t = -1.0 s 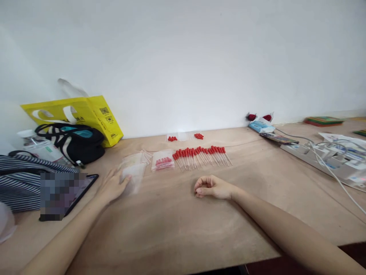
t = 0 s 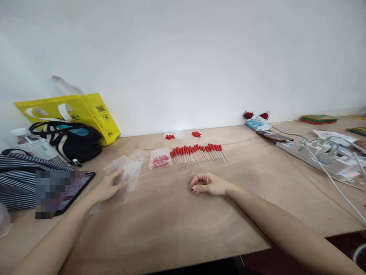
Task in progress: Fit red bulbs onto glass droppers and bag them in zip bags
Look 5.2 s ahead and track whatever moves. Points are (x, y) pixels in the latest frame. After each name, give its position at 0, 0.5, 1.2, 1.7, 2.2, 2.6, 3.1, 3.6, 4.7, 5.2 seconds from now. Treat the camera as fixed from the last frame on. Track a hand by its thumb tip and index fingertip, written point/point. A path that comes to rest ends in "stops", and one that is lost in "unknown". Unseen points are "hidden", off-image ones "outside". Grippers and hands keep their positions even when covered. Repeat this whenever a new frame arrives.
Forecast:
clear zip bag: (118, 177) (121, 174) (191, 186) (189, 185) (187, 183) (190, 186) (190, 186) (189, 186) (187, 187) (188, 189)
glass dropper with red bulb: (224, 154) (224, 154) (224, 154) (224, 154) (224, 154) (224, 154) (219, 160) (215, 167) (194, 185) (192, 189)
left hand: (126, 181)/(125, 172) (123, 162)/(125, 161) (184, 205)/(186, 179) (186, 203)/(188, 180) (185, 196)/(186, 177) (185, 196)/(187, 180) unknown
right hand: (194, 191)/(194, 188) (194, 188)/(194, 187) (198, 180)/(203, 179) (197, 185)/(204, 189) (200, 177)/(201, 184) (212, 159)/(214, 161) (210, 153)/(212, 152) (214, 165)/(222, 152) (200, 184)/(202, 182) (200, 185)/(208, 184)

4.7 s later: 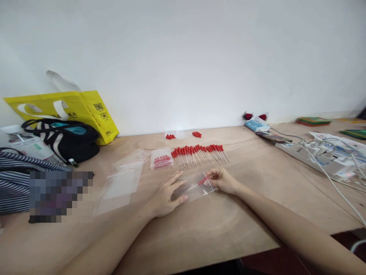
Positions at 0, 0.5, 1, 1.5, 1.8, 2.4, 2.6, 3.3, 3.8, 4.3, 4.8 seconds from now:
glass dropper with red bulb: (225, 154) (225, 154) (225, 154) (221, 149) (219, 149) (219, 167) (212, 171) (193, 185) stops
glass dropper with red bulb: hidden hidden hidden hidden hidden (225, 153) (225, 153) (225, 153) (225, 154) (223, 163) (220, 168)
left hand: (186, 197)/(188, 182) (183, 204)/(187, 188) stops
right hand: (203, 184)/(205, 182) (203, 185)/(211, 184) (219, 153)/(220, 155) (216, 154)/(218, 155) (215, 152)/(218, 155) (215, 165)/(225, 156) (214, 164)/(216, 164) (212, 172)/(212, 175) (223, 155)/(224, 153) (220, 161)/(226, 148) (218, 164)/(225, 162)

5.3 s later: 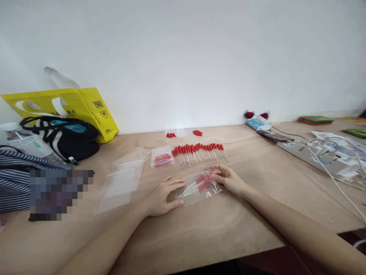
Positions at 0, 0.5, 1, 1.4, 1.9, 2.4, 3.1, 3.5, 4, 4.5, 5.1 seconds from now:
glass dropper with red bulb: (202, 181) (197, 187) (197, 187) (197, 187) (197, 187) (197, 187) hidden hidden hidden hidden hidden
glass dropper with red bulb: (225, 152) (225, 152) (225, 152) (229, 151) (222, 169) (224, 169) (200, 188) (196, 182) hidden hidden hidden
glass dropper with red bulb: hidden hidden hidden hidden (222, 152) (222, 152) (222, 152) (222, 152) (222, 152) (223, 150) (223, 174)
right hand: (211, 176)/(211, 170) (213, 166)/(213, 167) (224, 153)/(225, 152) (226, 150)/(227, 145) (221, 167)/(223, 159) (223, 167)/(226, 158) (212, 194)/(213, 191) (207, 185)/(211, 186) (220, 154)/(222, 153) (220, 148)/(224, 142) (221, 171)/(225, 164)

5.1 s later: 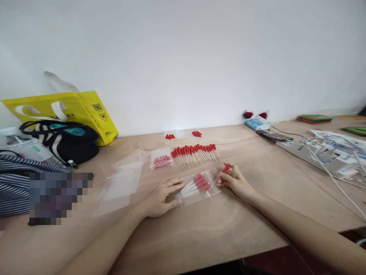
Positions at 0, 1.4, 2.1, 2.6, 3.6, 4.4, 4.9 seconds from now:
clear zip bag: (196, 188) (193, 189) (195, 189) (195, 184) (188, 178) (160, 156) (161, 157)
glass dropper with red bulb: (221, 175) (198, 194) hidden hidden hidden hidden hidden
left hand: (181, 203)/(186, 185) (182, 206)/(186, 186) (179, 206)/(185, 186) (179, 193)/(182, 179) (181, 186)/(174, 174) (163, 155)/(158, 147) (135, 177)/(125, 173)
right hand: (220, 172)/(224, 165) (211, 197)/(209, 196) (209, 185)/(213, 180) (201, 173)/(207, 173) (197, 171)/(200, 173) (204, 183)/(199, 180) (203, 185)/(198, 180)

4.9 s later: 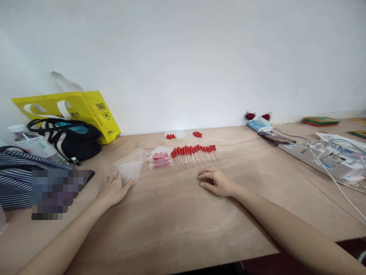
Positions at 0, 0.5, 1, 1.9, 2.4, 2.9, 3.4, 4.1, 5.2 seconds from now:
clear zip bag: (121, 186) (123, 184) (185, 190) (189, 192) (189, 191) (190, 189) (187, 191) (191, 190) (190, 189)
glass dropper with red bulb: (217, 154) (217, 154) (217, 154) (218, 169) (215, 170) (208, 173) (199, 183) (190, 189) (192, 190)
left hand: (134, 175)/(125, 171) (132, 180)/(137, 169) (184, 213)/(195, 194) (186, 201)/(193, 188) (186, 202)/(191, 187) (186, 201)/(191, 183) (181, 200)/(185, 185) (184, 199)/(187, 183) (177, 207)/(184, 186)
right hand: (202, 186)/(196, 181) (202, 184)/(198, 182) (216, 153)/(220, 148) (217, 166)/(225, 153) (212, 169)/(221, 158) (211, 168)/(213, 166) (207, 185)/(206, 180) (200, 188)/(200, 186) unknown

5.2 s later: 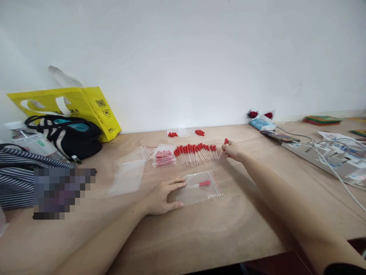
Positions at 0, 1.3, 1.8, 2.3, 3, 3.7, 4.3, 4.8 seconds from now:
glass dropper with red bulb: (217, 154) (217, 154) (217, 154) (221, 158) (228, 166) (205, 180) (197, 183) (197, 183)

